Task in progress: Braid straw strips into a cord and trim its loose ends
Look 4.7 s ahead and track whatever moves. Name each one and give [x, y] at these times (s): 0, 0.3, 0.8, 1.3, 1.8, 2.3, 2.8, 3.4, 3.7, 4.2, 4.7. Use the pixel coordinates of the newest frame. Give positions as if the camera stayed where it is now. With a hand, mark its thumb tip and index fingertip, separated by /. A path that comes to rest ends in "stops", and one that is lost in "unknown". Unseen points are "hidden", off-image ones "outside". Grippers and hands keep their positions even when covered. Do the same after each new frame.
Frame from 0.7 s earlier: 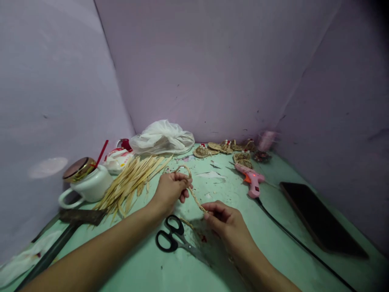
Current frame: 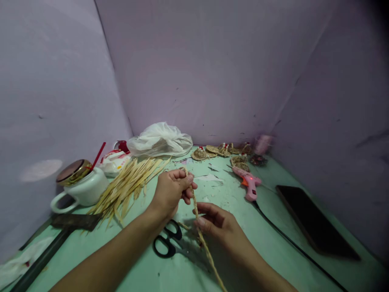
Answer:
black-handled scissors: [180, 249] [180, 249] [180, 249] [180, 249] [180, 249] [180, 249] [180, 249] [180, 249] [180, 249] [188, 248] [197, 211]
braided straw cord: [196, 207] [201, 213] [183, 195] [185, 204] [197, 202] [194, 214] [192, 212] [196, 214] [201, 206] [209, 200] [201, 200]
left hand: [197, 176]/[192, 181] [203, 182]/[197, 187] [170, 133]/[171, 133] [182, 145]/[179, 144] [202, 209]/[196, 212] [198, 200]/[190, 207] [194, 193]/[190, 201] [199, 198]/[193, 205] [196, 204]/[189, 214] [168, 246]/[184, 241] [182, 227]/[195, 214]
right hand: [195, 220]/[192, 211] [198, 221]/[191, 214] [188, 233]/[183, 232] [192, 226]/[187, 224] [195, 222]/[192, 219] [192, 228]/[185, 223] [194, 229]/[191, 236] [194, 225]/[195, 222] [203, 213]/[201, 211] [209, 206]/[208, 204] [206, 211]/[204, 211]

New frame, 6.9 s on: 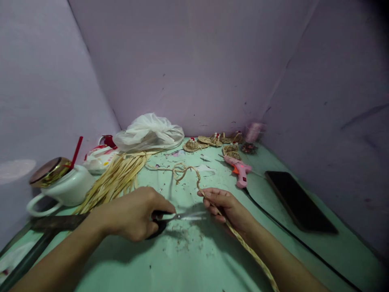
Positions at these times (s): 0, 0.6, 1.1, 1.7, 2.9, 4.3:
black-handled scissors: [177, 217] [176, 242] [176, 242] [176, 242] [176, 242] [179, 203]
braided straw cord: [199, 189] [195, 193] [188, 202] [187, 207] [187, 208] [193, 202]
left hand: [155, 224]/[166, 227] [191, 210]/[188, 213] [185, 190]/[186, 196] [190, 193]/[187, 201] [186, 203]/[190, 207] [161, 218]/[178, 195]
right hand: [203, 194]/[199, 194] [196, 197]/[196, 199] [188, 206]/[188, 209] [184, 215]/[185, 215] [189, 218]/[185, 220] [193, 210]/[188, 207]

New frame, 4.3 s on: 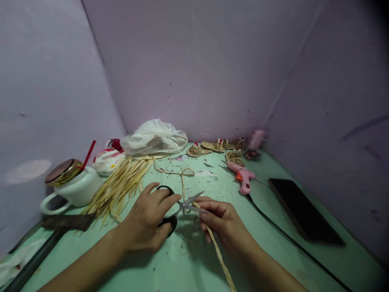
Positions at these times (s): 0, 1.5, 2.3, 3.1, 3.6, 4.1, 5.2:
black-handled scissors: [183, 206] [175, 203] [181, 211] [182, 214] [182, 214] [181, 215] [175, 200]
braided straw cord: [197, 206] [194, 209] [197, 209] [193, 210] [191, 207] [189, 206] [195, 198]
left hand: [165, 220]/[183, 199] [159, 214]/[177, 198] [163, 221]/[183, 202] [167, 224]/[185, 205] [168, 223]/[186, 205] [169, 224]/[188, 205] [182, 219]/[179, 203]
right hand: [197, 213]/[192, 210] [197, 211]/[198, 217] [198, 208]/[198, 212] [198, 215]/[199, 219] [199, 214]/[201, 216] [195, 216]/[197, 219] [197, 204]/[192, 205]

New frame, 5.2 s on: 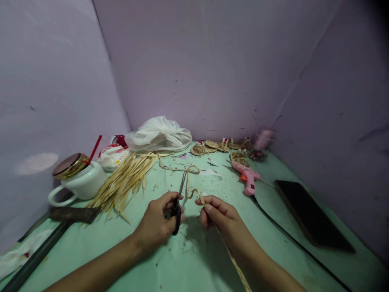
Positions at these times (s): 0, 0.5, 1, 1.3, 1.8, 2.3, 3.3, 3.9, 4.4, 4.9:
black-handled scissors: [179, 198] [183, 201] [189, 209] [186, 205] [185, 207] [186, 210] [185, 240] [181, 208] [187, 212] [187, 214]
braided straw cord: [200, 196] [197, 204] [200, 201] [200, 202] [201, 208] [201, 211] [204, 196] [204, 199] [193, 205] [193, 207]
left hand: [186, 216]/[184, 201] [180, 220]/[185, 201] [177, 225]/[191, 205] [173, 219]/[187, 198] [170, 216]/[187, 200] [170, 217]/[187, 202] [170, 241]/[189, 236] [166, 225]/[175, 218] [172, 227]/[189, 207] [171, 229]/[193, 211]
right hand: [202, 202]/[197, 203] [200, 207]/[195, 202] [203, 204]/[198, 201] [203, 207]/[198, 200] [203, 212]/[199, 208] [203, 216]/[196, 211] [206, 201]/[203, 199] [205, 203]/[202, 200] [199, 218]/[197, 212] [198, 219]/[201, 218]

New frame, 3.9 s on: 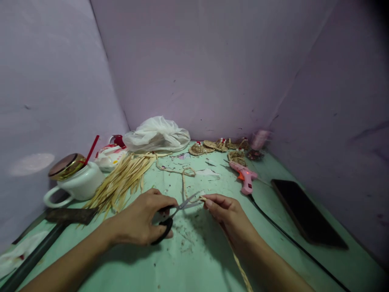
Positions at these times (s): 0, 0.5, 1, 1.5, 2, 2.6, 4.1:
black-handled scissors: [179, 208] [185, 212] [185, 214] [174, 190] [177, 194] [183, 207] [181, 207]
braided straw cord: [202, 199] [191, 204] [191, 206] [201, 209] [197, 203] [194, 201] [199, 204]
left hand: [164, 225]/[173, 218] [170, 227]/[187, 206] [169, 229]/[191, 210] [166, 206]/[175, 193] [167, 206]/[179, 195] [167, 219]/[185, 201] [176, 224]/[182, 209]
right hand: [203, 202]/[200, 200] [197, 217]/[195, 212] [196, 218]/[199, 217] [195, 216]/[191, 217] [196, 209]/[192, 223] [199, 212]/[196, 216] [198, 210]/[191, 207]

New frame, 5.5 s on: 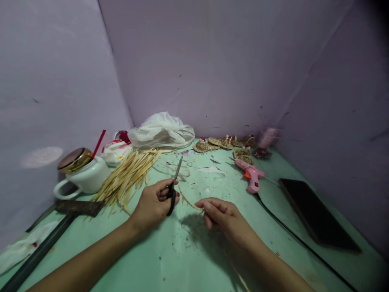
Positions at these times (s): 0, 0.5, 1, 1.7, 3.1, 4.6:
black-handled scissors: [174, 182] [168, 182] [173, 184] [173, 182] [185, 208] [183, 209]
braided straw cord: [193, 205] [185, 214] [190, 214] [190, 206] [191, 200] [190, 201]
left hand: [180, 198]/[179, 184] [180, 195]/[174, 180] [185, 198]/[177, 182] [181, 195]/[178, 185] [171, 220]/[188, 204] [168, 218]/[186, 207]
right hand: [201, 200]/[193, 205] [192, 227]/[186, 221] [192, 235]/[186, 221] [194, 217]/[193, 217] [208, 210]/[222, 200] [208, 209]/[223, 202]

